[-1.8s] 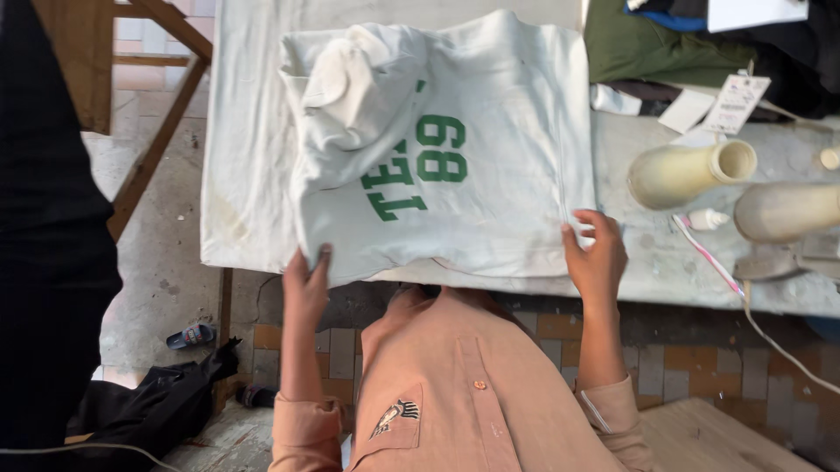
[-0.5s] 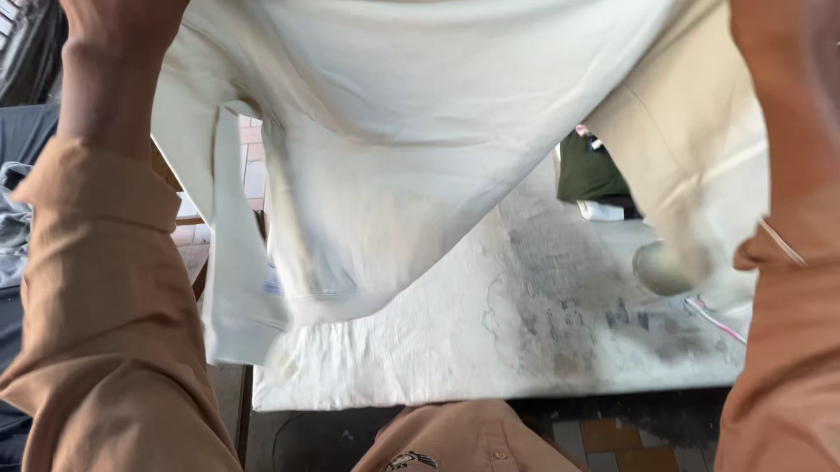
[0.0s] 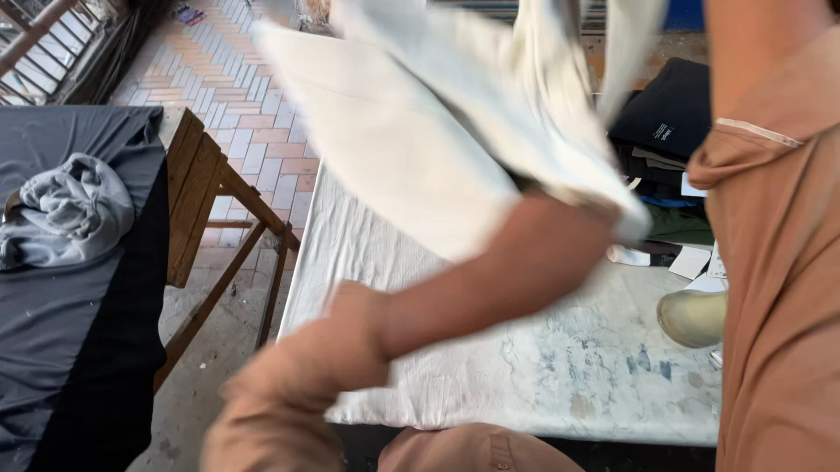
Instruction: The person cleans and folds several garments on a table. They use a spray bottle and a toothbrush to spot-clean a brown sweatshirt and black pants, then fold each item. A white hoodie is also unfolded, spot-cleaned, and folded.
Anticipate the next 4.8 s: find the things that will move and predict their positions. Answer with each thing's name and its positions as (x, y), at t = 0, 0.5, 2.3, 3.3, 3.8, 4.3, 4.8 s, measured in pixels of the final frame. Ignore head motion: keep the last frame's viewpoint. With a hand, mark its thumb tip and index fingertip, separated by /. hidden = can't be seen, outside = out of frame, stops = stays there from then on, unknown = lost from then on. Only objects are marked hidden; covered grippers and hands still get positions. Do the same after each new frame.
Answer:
white hoodie with green TEAM 89 print: (472, 118) (554, 335) outside (467, 299) (469, 314) stops
left hand: (579, 218)/(583, 212) (524, 328)/(545, 289) (188, 438)/(191, 405) (393, 336)/(365, 307) (389, 450)/(358, 427) (488, 373)/(468, 342) (455, 370)/(431, 342)

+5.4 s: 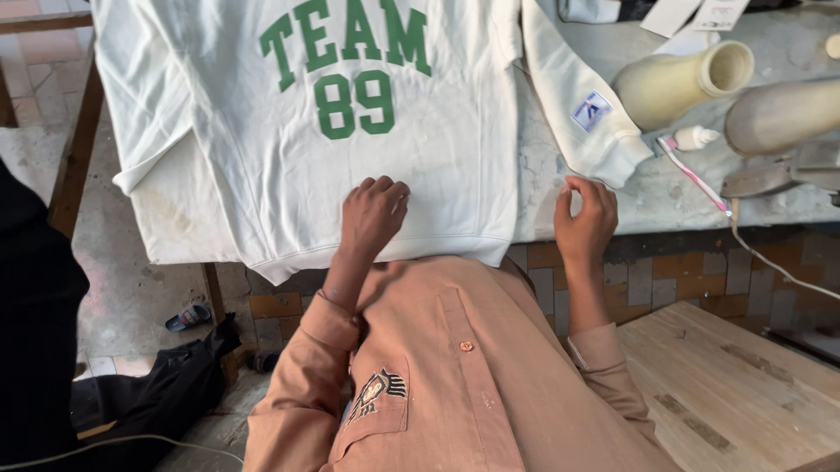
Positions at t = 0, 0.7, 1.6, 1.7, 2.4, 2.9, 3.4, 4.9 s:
small white squeeze bottle: (696, 138) (696, 138) (696, 138) (699, 140) (444, 180) (438, 180) (432, 175) (674, 186)
left hand: (403, 199)/(403, 196) (327, 330)/(322, 328) (353, 325)/(353, 319) (356, 326)/(349, 317) (353, 329)/(357, 317) (344, 341)/(345, 333) (341, 324)/(344, 323) (378, 231)/(382, 219)
right hand: (560, 188)/(563, 179) (486, 216)/(485, 198) (676, 153)/(707, 140) (674, 131)/(703, 123) (442, 185)/(449, 173) (440, 189)/(442, 174) (435, 181)/(437, 166) (683, 153)/(702, 134)

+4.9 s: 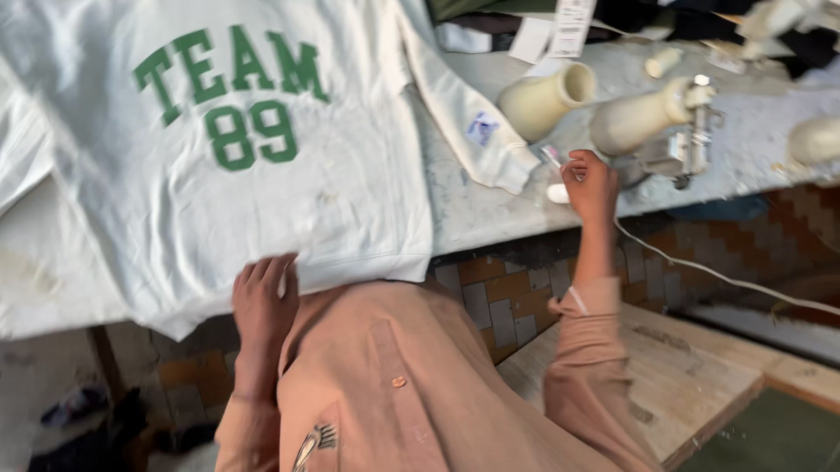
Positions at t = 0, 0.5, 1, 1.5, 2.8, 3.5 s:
pink and white toothbrush: (570, 172) (588, 165) (372, 201) (379, 196) (367, 185) (379, 191)
left hand: (290, 266)/(293, 254) (347, 211)/(289, 172) (353, 223)/(290, 172) (360, 234)/(319, 170) (352, 243)/(315, 158) (330, 231)/(319, 162)
right hand: (559, 163)/(570, 146) (585, 150)/(588, 142) (350, 205)/(350, 198) (361, 202)/(356, 198) (351, 191)/(340, 188) (362, 196)/(342, 191)

